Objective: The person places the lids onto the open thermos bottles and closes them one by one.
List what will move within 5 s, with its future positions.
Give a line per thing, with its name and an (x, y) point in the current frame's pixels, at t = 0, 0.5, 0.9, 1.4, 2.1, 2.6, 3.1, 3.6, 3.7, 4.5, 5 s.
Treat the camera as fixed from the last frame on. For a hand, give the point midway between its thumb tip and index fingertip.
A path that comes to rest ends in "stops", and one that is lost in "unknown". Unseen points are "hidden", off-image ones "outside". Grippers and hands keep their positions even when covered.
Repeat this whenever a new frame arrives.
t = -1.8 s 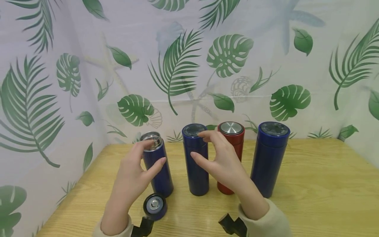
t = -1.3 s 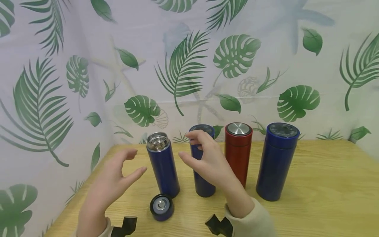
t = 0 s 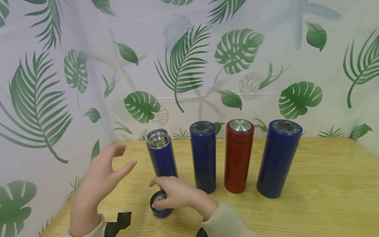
blue thermos bottle: (163, 163) (163, 163) (163, 163) (163, 163) (163, 163) (163, 163) (163, 163) (163, 163) (163, 163) (168, 175) (178, 188)
blue thermos lid: (160, 204) (159, 205) (158, 208) (162, 214) (167, 200) (175, 181) (181, 171) (185, 159) (185, 157) (195, 145) (205, 143)
right hand: (160, 188) (162, 199) (165, 203) (170, 206) (173, 194) (181, 176) (185, 167) (188, 156) (189, 154) (200, 143) (205, 141)

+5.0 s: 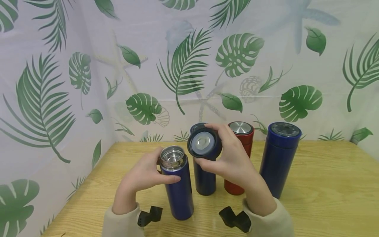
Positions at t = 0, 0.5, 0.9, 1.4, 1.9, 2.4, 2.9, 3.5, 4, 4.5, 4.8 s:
blue thermos bottle: (178, 188) (189, 195) (194, 195) (195, 194) (195, 195) stops
blue thermos lid: (205, 144) (212, 144) (213, 147) (212, 149) (196, 150) (190, 157) (192, 160) (191, 161) stops
left hand: (184, 161) (194, 168) (199, 168) (197, 163) stops
right hand: (206, 142) (213, 144) (212, 146) (211, 144) (201, 145) (192, 151) (191, 157) (190, 157) (188, 156) stops

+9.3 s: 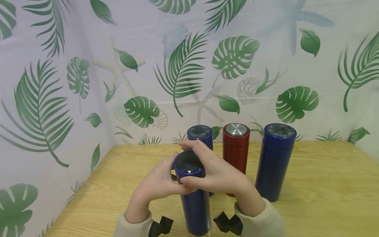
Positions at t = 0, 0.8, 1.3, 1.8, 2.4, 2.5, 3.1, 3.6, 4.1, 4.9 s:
blue thermos bottle: (195, 203) (194, 203) (195, 203) (194, 202) (195, 203) (195, 203) (195, 203) (196, 203) (195, 204) (184, 196)
blue thermos lid: (189, 166) (188, 166) (190, 166) (190, 166) (191, 166) (190, 166) (191, 166) (192, 166) (191, 167) (179, 162)
left hand: (201, 170) (200, 169) (201, 169) (201, 170) (200, 170) (200, 169) (202, 169) (202, 170) (200, 171) (192, 163)

